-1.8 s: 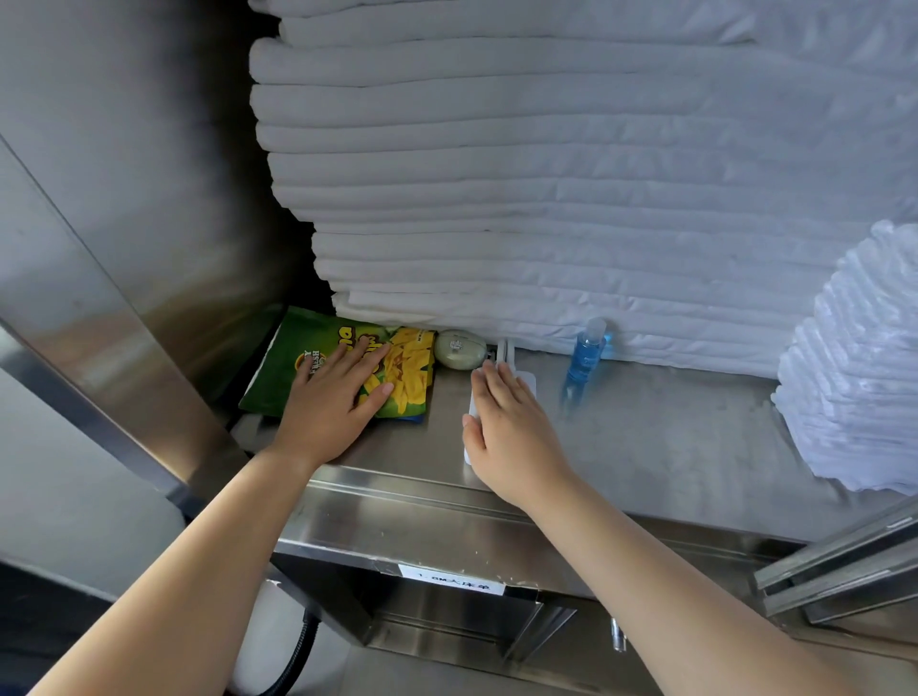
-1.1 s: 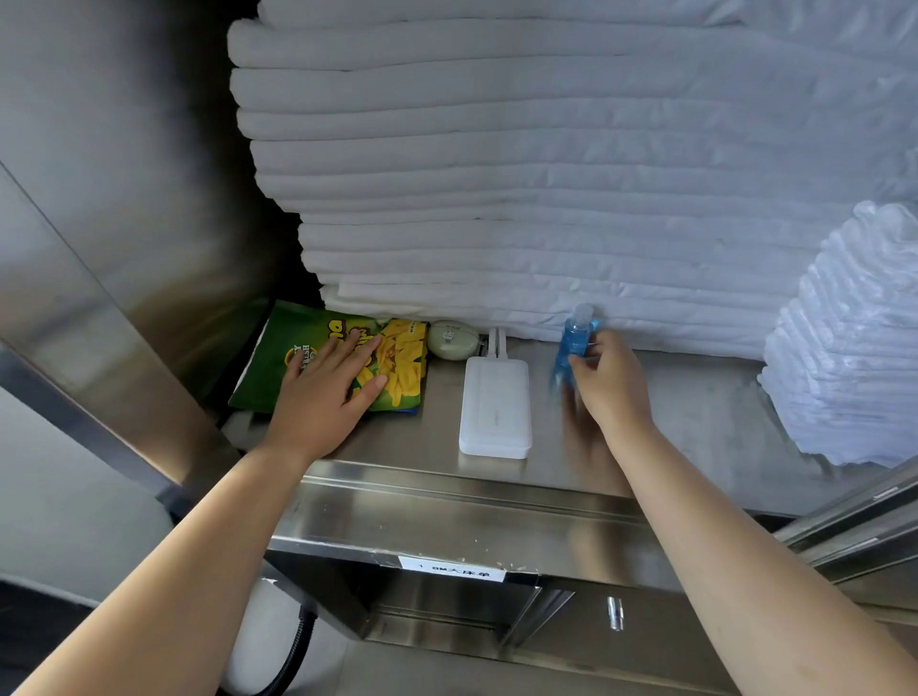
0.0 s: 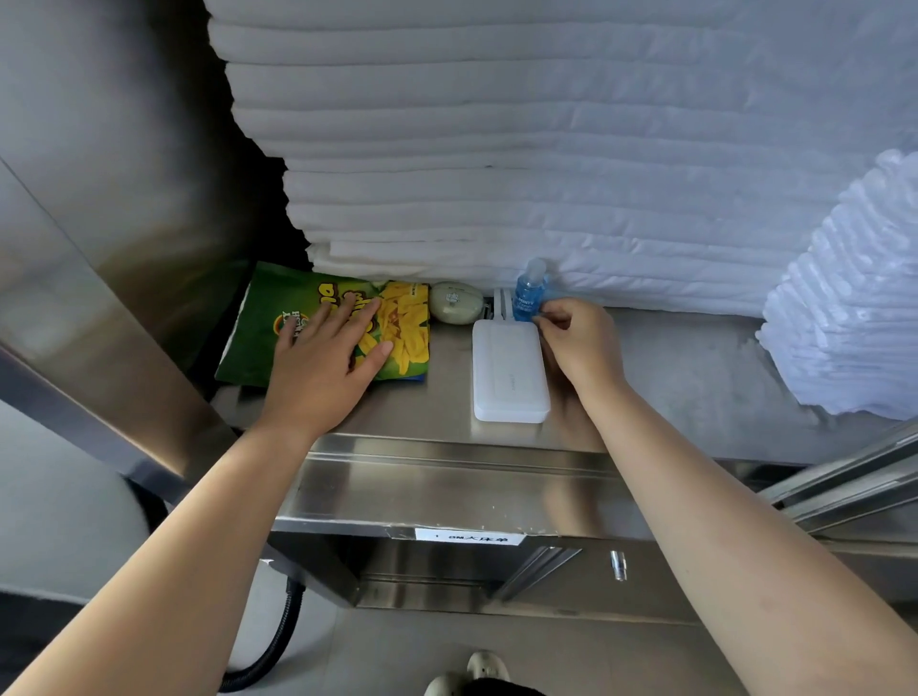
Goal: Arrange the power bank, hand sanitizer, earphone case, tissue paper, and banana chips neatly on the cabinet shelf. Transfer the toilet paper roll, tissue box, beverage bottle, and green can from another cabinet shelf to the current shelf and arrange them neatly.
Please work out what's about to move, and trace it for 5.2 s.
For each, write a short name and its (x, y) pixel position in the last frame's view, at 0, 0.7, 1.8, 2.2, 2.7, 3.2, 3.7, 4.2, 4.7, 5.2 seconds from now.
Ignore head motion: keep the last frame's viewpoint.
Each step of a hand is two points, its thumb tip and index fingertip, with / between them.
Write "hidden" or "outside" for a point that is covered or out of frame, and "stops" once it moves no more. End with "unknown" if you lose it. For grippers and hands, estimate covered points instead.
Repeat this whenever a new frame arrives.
small blue hand sanitizer bottle: (531, 291) (577, 312) hidden hidden hidden hidden hidden hidden hidden hidden
left hand: (386, 341)/(374, 297) (589, 438)/(575, 377) unknown
right hand: (538, 317)/(534, 312) (681, 442)/(677, 396) unknown

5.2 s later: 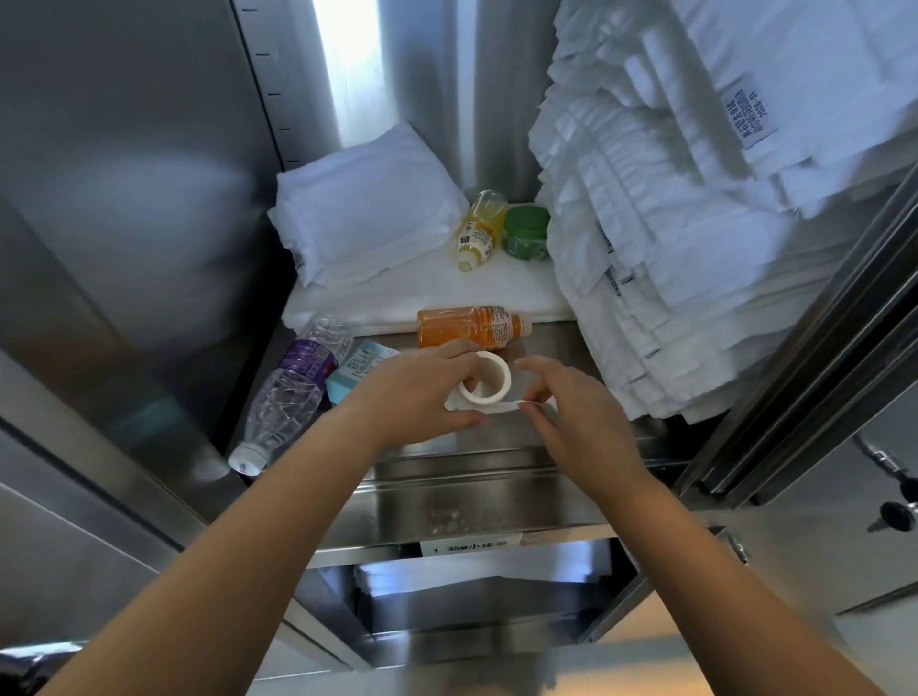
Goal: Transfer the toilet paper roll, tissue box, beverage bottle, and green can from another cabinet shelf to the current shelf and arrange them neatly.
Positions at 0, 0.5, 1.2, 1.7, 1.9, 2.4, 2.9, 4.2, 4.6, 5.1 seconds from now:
left hand: (486, 415)/(482, 382) (480, 386)/(499, 363) (494, 388)/(497, 352) (483, 377)/(502, 348) (489, 380)/(500, 348) (490, 383)/(497, 355) (473, 385)/(480, 361) (478, 388)/(475, 366) (469, 383)/(473, 360) (468, 385)/(477, 354)
right hand: (520, 405)/(513, 363) (514, 391)/(506, 370) (512, 379)/(500, 358) (504, 379)/(498, 363) (499, 381)/(497, 364) (504, 373)/(500, 360) (489, 378)/(485, 363) (480, 385)/(479, 369) (482, 379)/(478, 365) (488, 377)/(482, 361)

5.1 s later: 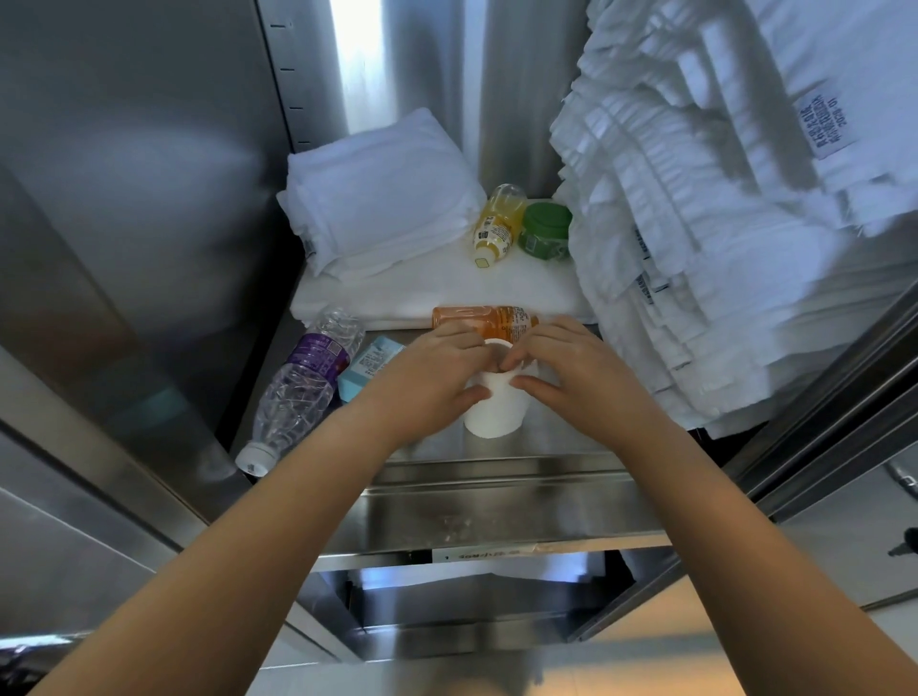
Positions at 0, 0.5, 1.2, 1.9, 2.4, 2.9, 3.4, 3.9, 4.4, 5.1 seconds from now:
white toilet paper roll: (496, 390) (497, 391) (495, 392) (426, 410) (336, 430) (352, 484) outside hidden hidden hidden
light blue tissue pack: (370, 369) (370, 369) (370, 369) (370, 369) (370, 383) (416, 420) outside hidden hidden hidden
left hand: (490, 391)/(502, 358) (491, 386)/(506, 355) (507, 394)/(510, 360) (432, 422)/(429, 388) (345, 445)/(340, 414) (369, 497)/(352, 475) outside unknown
right hand: (512, 383)/(507, 366) (518, 390)/(528, 349) (513, 382)/(511, 365) (472, 356)/(462, 350) (359, 406)/(355, 350) (415, 448)/(395, 385) outside unknown

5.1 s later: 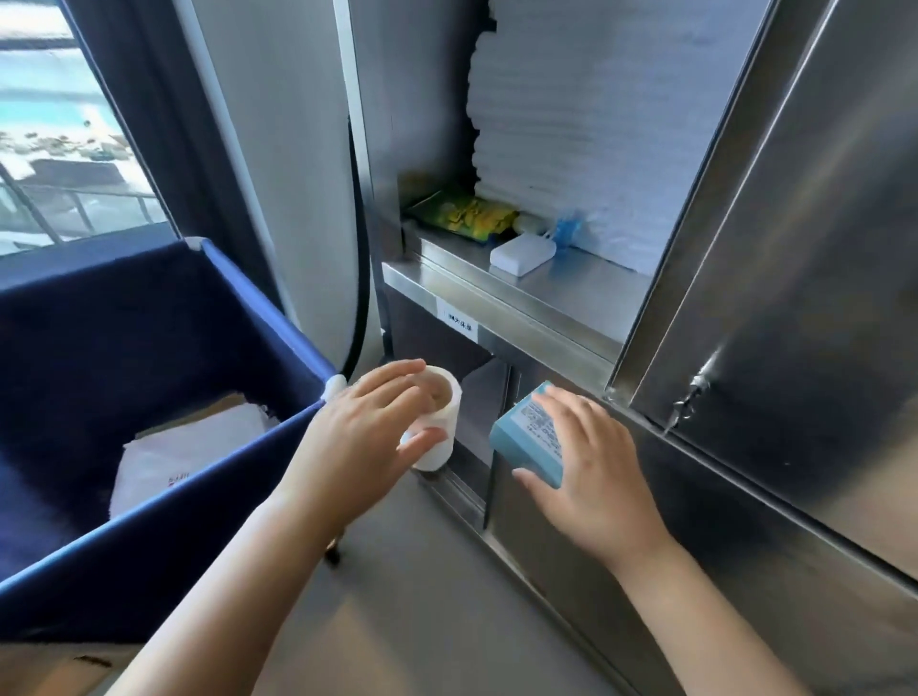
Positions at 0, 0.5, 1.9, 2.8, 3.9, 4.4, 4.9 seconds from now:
white toilet paper roll: (433, 416) (457, 229) (514, 215) stops
light blue tissue pack: (532, 435) (513, 272) (547, 258) (545, 246) (550, 248) (562, 248) (555, 242)
left hand: (443, 428)/(429, 414) (459, 235)/(456, 220) (515, 207)/(520, 199) (532, 254)/(551, 235) (552, 250)/(565, 238) (559, 275)/(576, 238) (536, 274)/(557, 266)
right hand: (513, 472)/(537, 398) (502, 299)/(526, 256) (539, 287)/(565, 257) (542, 290)/(571, 271) (576, 277)/(589, 249) (578, 278)/(600, 254) (576, 283)/(569, 278)

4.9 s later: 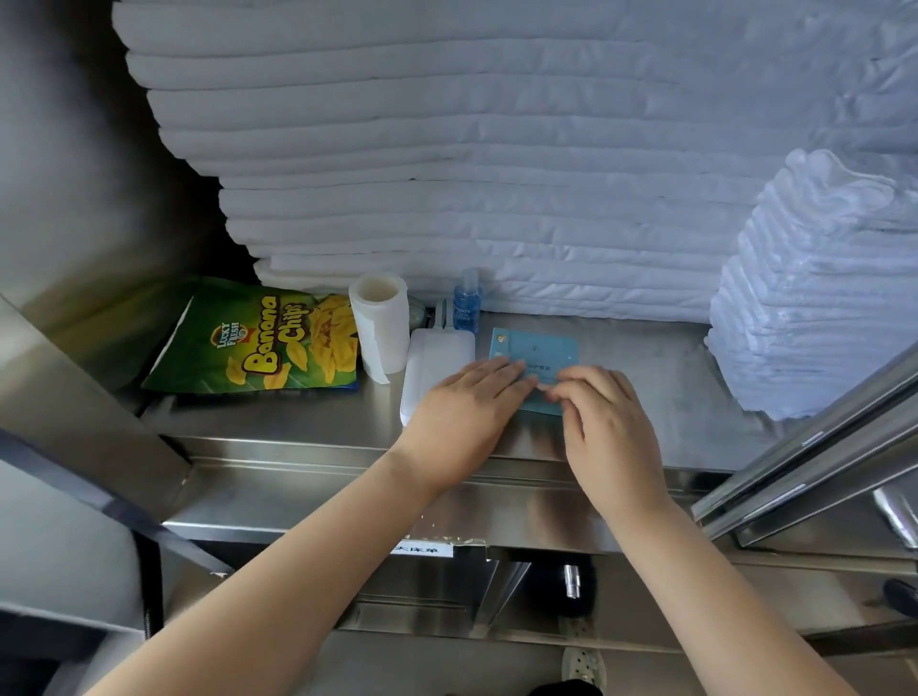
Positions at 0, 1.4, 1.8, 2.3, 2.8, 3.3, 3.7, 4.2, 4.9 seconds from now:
light blue tissue pack: (532, 367) (656, 417) hidden hidden hidden hidden hidden hidden hidden
left hand: (493, 408)/(521, 382) (828, 652)/(813, 593) unknown
right hand: (569, 400)/(555, 397) outside/(896, 628) unknown

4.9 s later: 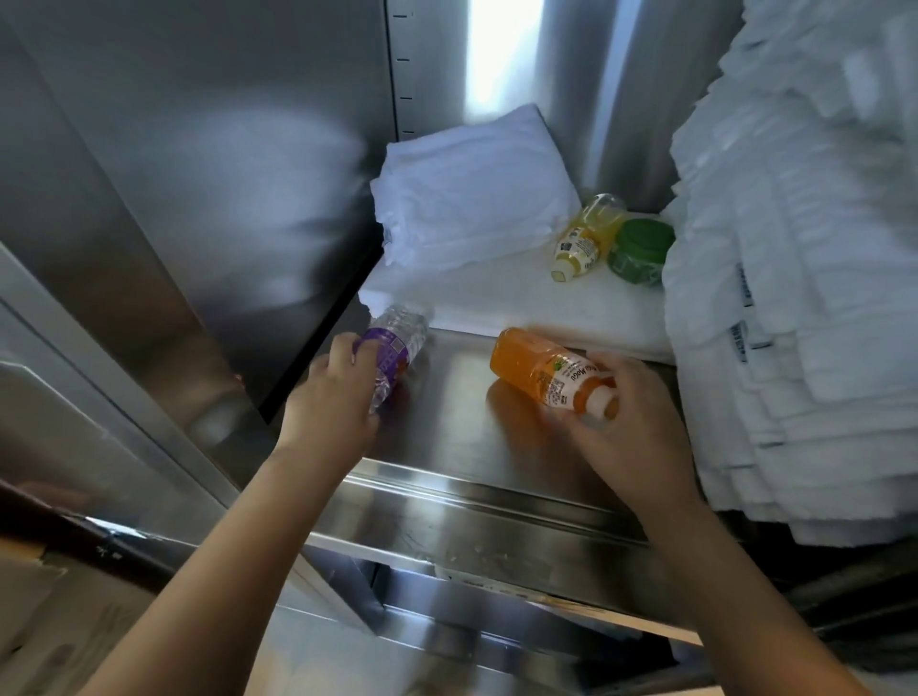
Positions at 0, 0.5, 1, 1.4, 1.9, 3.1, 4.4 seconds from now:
clear water bottle with purple label: (376, 366) (409, 355) (416, 332) (424, 299) (438, 287) outside hidden
orange drink bottle: (554, 375) (537, 362) (537, 356) (528, 344) (530, 337) outside hidden
left hand: (373, 401)/(369, 345) (392, 360)/(411, 326) (430, 320)/(424, 259) (450, 286)/(414, 192) (461, 330)/(418, 252) outside unknown
right hand: (553, 412)/(588, 355) (533, 386)/(563, 330) (525, 369)/(561, 319) (506, 361)/(545, 293) (502, 357)/(550, 284) outside unknown

